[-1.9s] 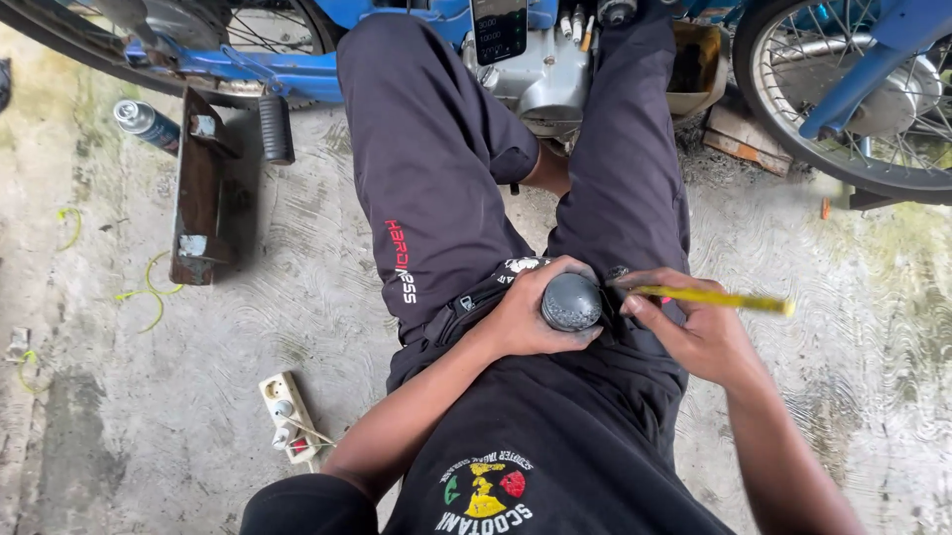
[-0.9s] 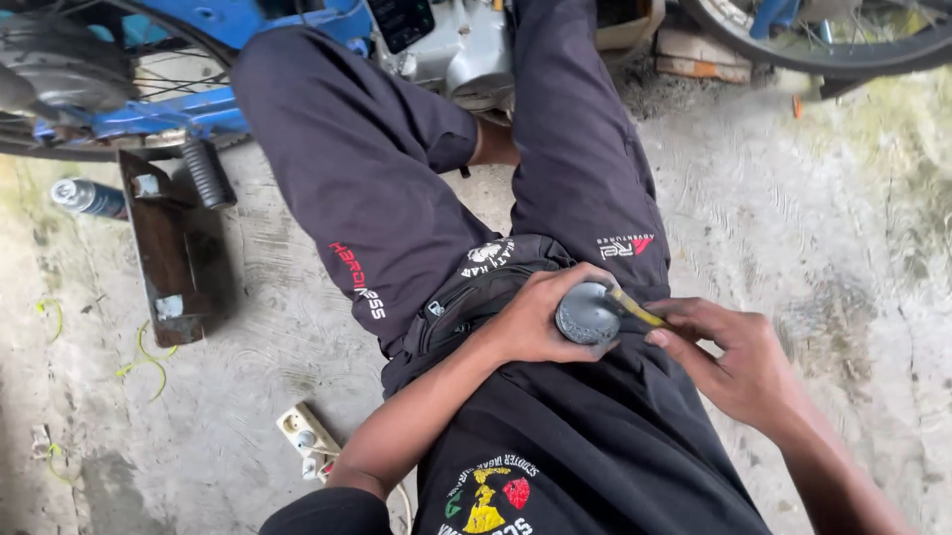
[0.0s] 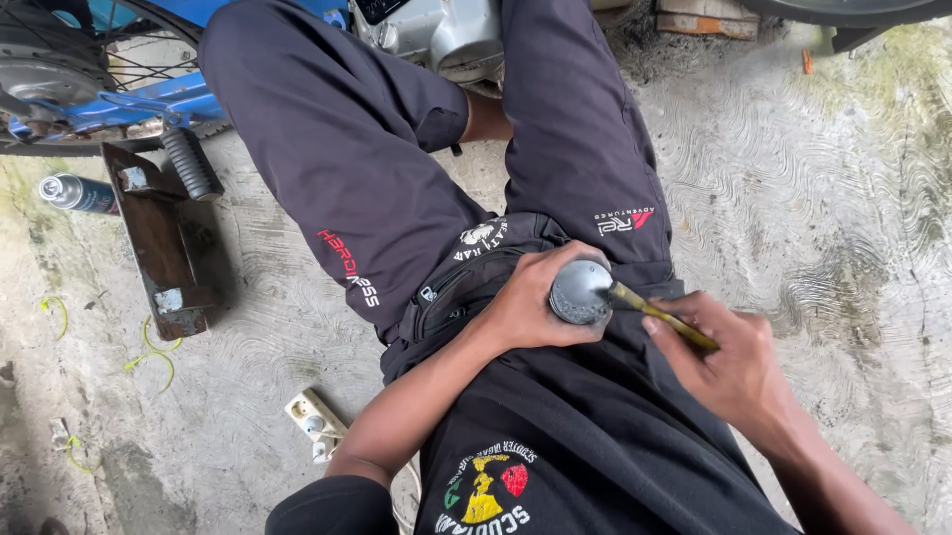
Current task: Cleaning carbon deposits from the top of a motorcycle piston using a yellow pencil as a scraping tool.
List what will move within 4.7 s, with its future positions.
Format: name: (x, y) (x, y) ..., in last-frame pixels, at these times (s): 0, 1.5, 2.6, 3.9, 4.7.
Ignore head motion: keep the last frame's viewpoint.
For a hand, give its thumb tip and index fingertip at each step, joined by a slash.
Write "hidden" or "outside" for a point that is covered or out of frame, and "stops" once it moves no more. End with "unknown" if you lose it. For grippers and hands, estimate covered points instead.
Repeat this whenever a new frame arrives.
right hand: (651, 332)/(656, 326) (643, 327)/(645, 317) (641, 324)/(646, 316) (643, 315)/(644, 311) (639, 320)/(638, 313)

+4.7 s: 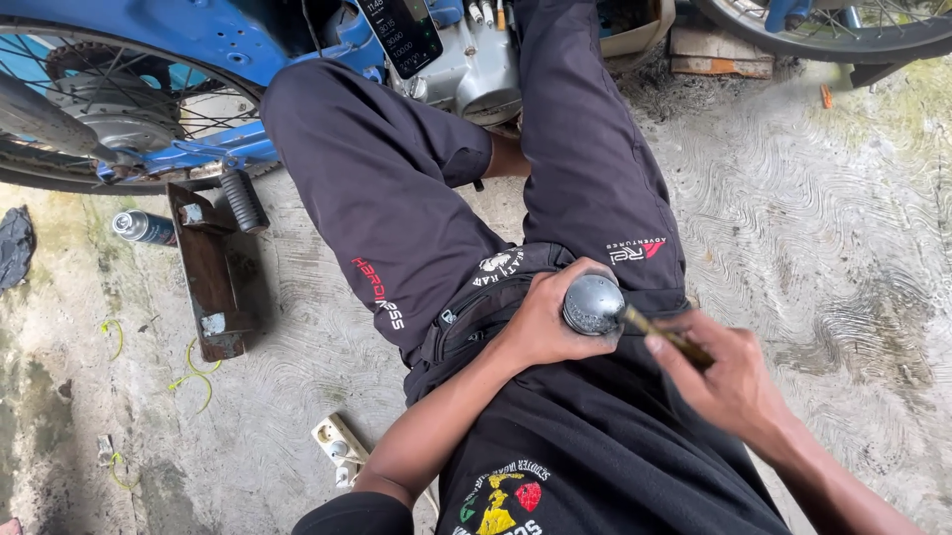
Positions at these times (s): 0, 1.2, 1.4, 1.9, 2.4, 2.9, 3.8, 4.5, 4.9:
right hand: (656, 345)/(655, 338) (658, 344)/(662, 334) (657, 344)/(661, 334) (659, 345)/(660, 337) (671, 346)/(674, 333) (675, 346)/(679, 332) (669, 345)/(673, 340) stops

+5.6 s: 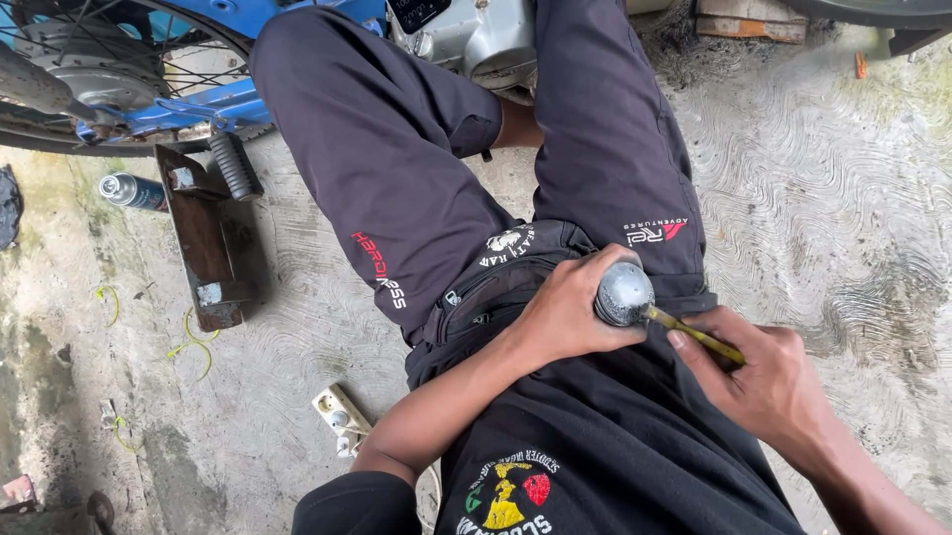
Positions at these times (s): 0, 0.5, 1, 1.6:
grey metal piston: (623, 293) (634, 297) (642, 304) (641, 305)
right hand: (680, 340)/(689, 334) (675, 351)/(681, 343) (660, 343)/(669, 339) (665, 343)/(672, 342)

